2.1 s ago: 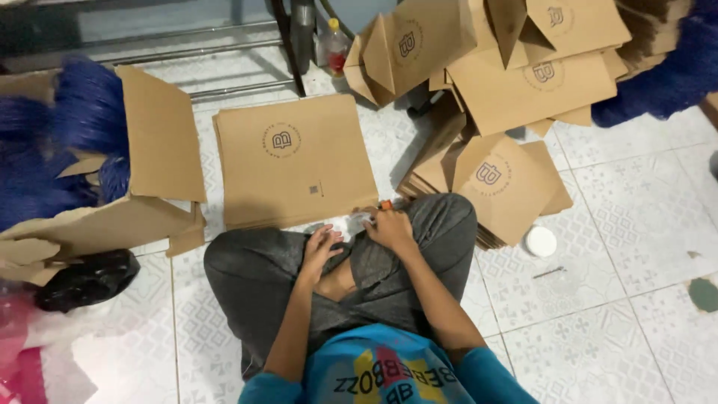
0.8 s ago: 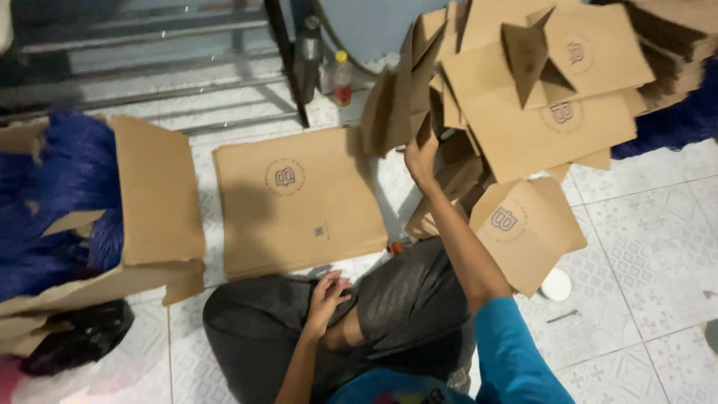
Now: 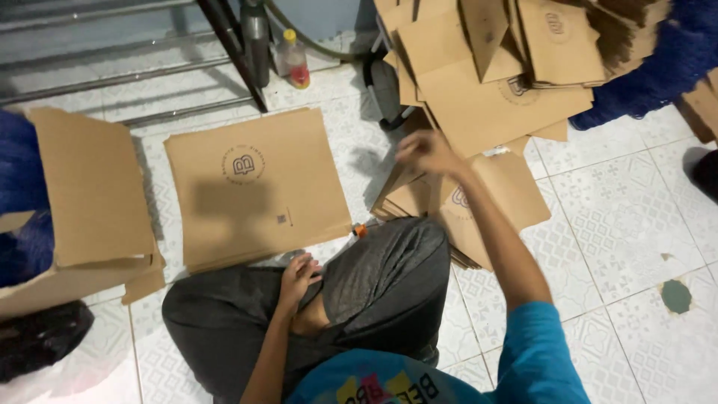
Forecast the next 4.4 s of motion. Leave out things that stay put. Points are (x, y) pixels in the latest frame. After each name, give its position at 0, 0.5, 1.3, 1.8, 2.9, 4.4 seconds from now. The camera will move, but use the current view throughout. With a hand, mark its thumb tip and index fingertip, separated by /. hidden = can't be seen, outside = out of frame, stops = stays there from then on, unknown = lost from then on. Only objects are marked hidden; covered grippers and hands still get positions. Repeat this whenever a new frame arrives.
left hand: (314, 259)/(310, 254) (318, 265)/(317, 255) (314, 276)/(312, 264) (230, 257)/(222, 245) (204, 226)/(190, 225) (215, 226)/(194, 223)
right hand: (408, 169)/(395, 148) (361, 235)/(364, 210) (343, 217)/(341, 206) (322, 214)/(323, 199) (335, 186)/(341, 180) (342, 179)/(346, 175)

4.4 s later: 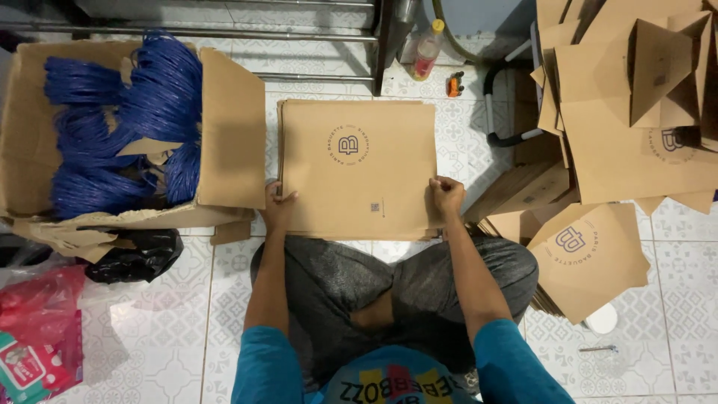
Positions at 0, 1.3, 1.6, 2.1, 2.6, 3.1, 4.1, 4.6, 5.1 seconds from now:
brown paper bag with round logo: (358, 168) (363, 167) (363, 167) (370, 167) (376, 170) (372, 172) (378, 143) (371, 158) (370, 160)
left hand: (302, 191)/(284, 182) (302, 194)/(291, 184) (302, 194)/(291, 184) (294, 186)/(284, 178) (300, 186)/(294, 179) (295, 189)/(282, 179) (312, 181)/(294, 185) (326, 194)/(325, 183) (355, 209)/(366, 196)
right hand: (432, 179)/(437, 176) (438, 174)/(442, 163) (443, 166)/(440, 171) (445, 173)/(444, 183) (450, 171)/(442, 163) (440, 185)/(448, 182) (444, 161)/(450, 164) (378, 211)/(375, 186) (374, 210)/(371, 202)

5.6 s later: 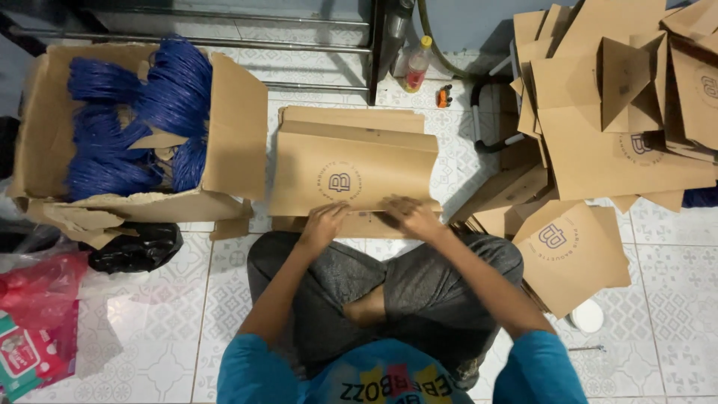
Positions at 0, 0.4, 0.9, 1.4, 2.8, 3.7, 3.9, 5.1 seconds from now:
brown paper bag with round logo: (355, 172) (366, 176) (362, 175) (367, 163) (353, 175) (380, 206) (385, 210) (363, 208)
left hand: (344, 212)/(352, 208) (307, 220)/(317, 214) (282, 207)/(286, 207) (328, 213)/(310, 210) (324, 236)/(302, 221) (363, 229)/(361, 223) (363, 229)/(363, 225) (389, 233)/(390, 230)
right hand: (386, 214)/(382, 206) (434, 227)/(421, 212) (443, 225)/(433, 219) (425, 239)/(423, 236) (411, 133)/(415, 138) (395, 232)/(395, 225) (400, 232)/(396, 230) (463, 237)/(458, 234)

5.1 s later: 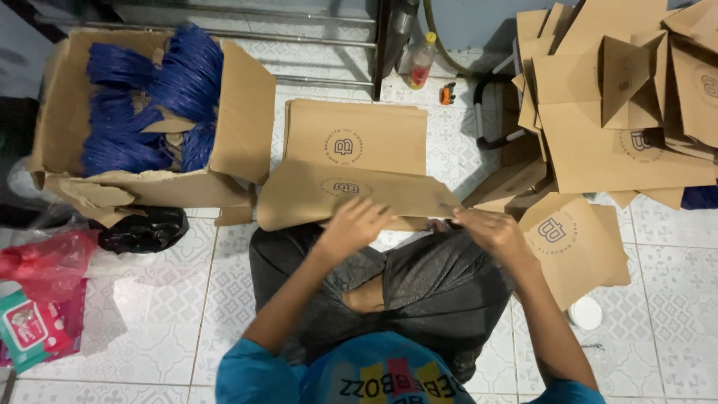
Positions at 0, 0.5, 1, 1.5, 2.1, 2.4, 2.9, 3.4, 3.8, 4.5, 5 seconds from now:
brown paper bag with round logo: (365, 193) (382, 189) (396, 183) (391, 177) (386, 193) (383, 190) (376, 176) (381, 162) (387, 147) (357, 173) (353, 157)
left hand: (389, 218)/(390, 215) (315, 207)/(321, 202) (300, 195)/(309, 196) (327, 183)/(301, 170) (328, 216)/(343, 215) (327, 211)/(352, 212) (328, 187)/(317, 175) (330, 178)/(314, 166) (350, 144)/(330, 122) (358, 180)/(357, 159) (363, 183)/(362, 162)
right hand: (461, 223)/(456, 220) (489, 213)/(483, 209) (494, 194)/(516, 185) (440, 179)/(436, 179) (462, 176)/(467, 166) (449, 182)/(426, 175) (418, 195)/(425, 175) (430, 164)/(428, 162) (401, 155)/(411, 150) (336, 209)/(330, 221) (353, 142)/(352, 132)

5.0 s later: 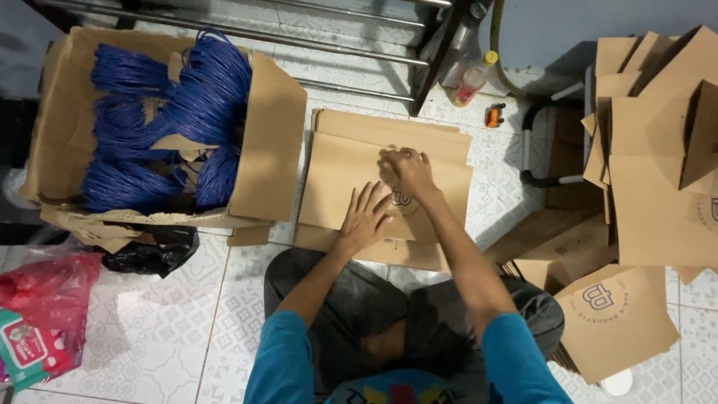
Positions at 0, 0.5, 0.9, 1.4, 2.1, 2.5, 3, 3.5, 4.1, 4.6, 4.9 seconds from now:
brown paper bag with round logo: (384, 189) (388, 192) (383, 190) (387, 196) (385, 192) (386, 196) (387, 193) (386, 208) (449, 245) (455, 234) (472, 255)
left hand: (392, 220)/(393, 197) (385, 209)/(385, 198) (381, 199)/(381, 173) (344, 180)/(335, 158) (360, 192)/(344, 164) (335, 191)/(303, 179) (342, 223)/(322, 201) (375, 261)/(358, 235) (469, 313)/(425, 226) (484, 290)/(466, 263) (466, 294)/(479, 295)
right hand: (385, 170)/(385, 158) (385, 173)/(386, 162) (372, 187)/(384, 168) (433, 193)/(453, 179) (398, 204)/(416, 177) (433, 207)/(465, 194) (399, 199)/(412, 160) (390, 179)/(394, 161) (441, 289)/(485, 264) (476, 291)/(480, 259) (490, 282)/(492, 253)

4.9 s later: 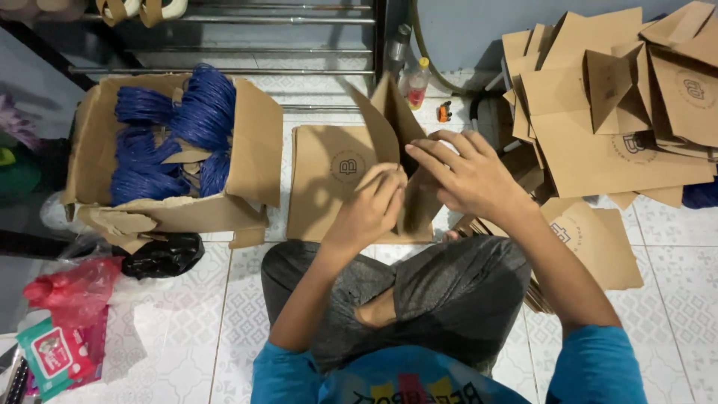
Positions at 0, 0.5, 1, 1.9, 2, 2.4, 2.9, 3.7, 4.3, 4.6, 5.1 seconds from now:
brown paper bag with round logo: (398, 157) (420, 165) (439, 160) (413, 160) (404, 160) (398, 151) (395, 152) (390, 156) (406, 154) (405, 149) (391, 145)
left hand: (401, 188)/(409, 185) (387, 208)/(401, 191) (428, 223)/(422, 201) (385, 199)/(391, 173) (386, 196)/(394, 170) (397, 217)/(397, 190) (394, 214)/(391, 203) (392, 225)/(382, 215) (387, 188)/(400, 173) (374, 185)/(385, 178) (381, 180)/(368, 181)
right hand: (419, 180)/(412, 153) (432, 204)/(424, 193) (440, 211)/(443, 202) (440, 204)/(461, 194) (435, 194)/(443, 170) (427, 209)/(434, 193) (427, 206)/(426, 201) (439, 212)/(433, 201) (417, 199)/(416, 179) (389, 189)/(390, 182) (406, 206)/(401, 197)

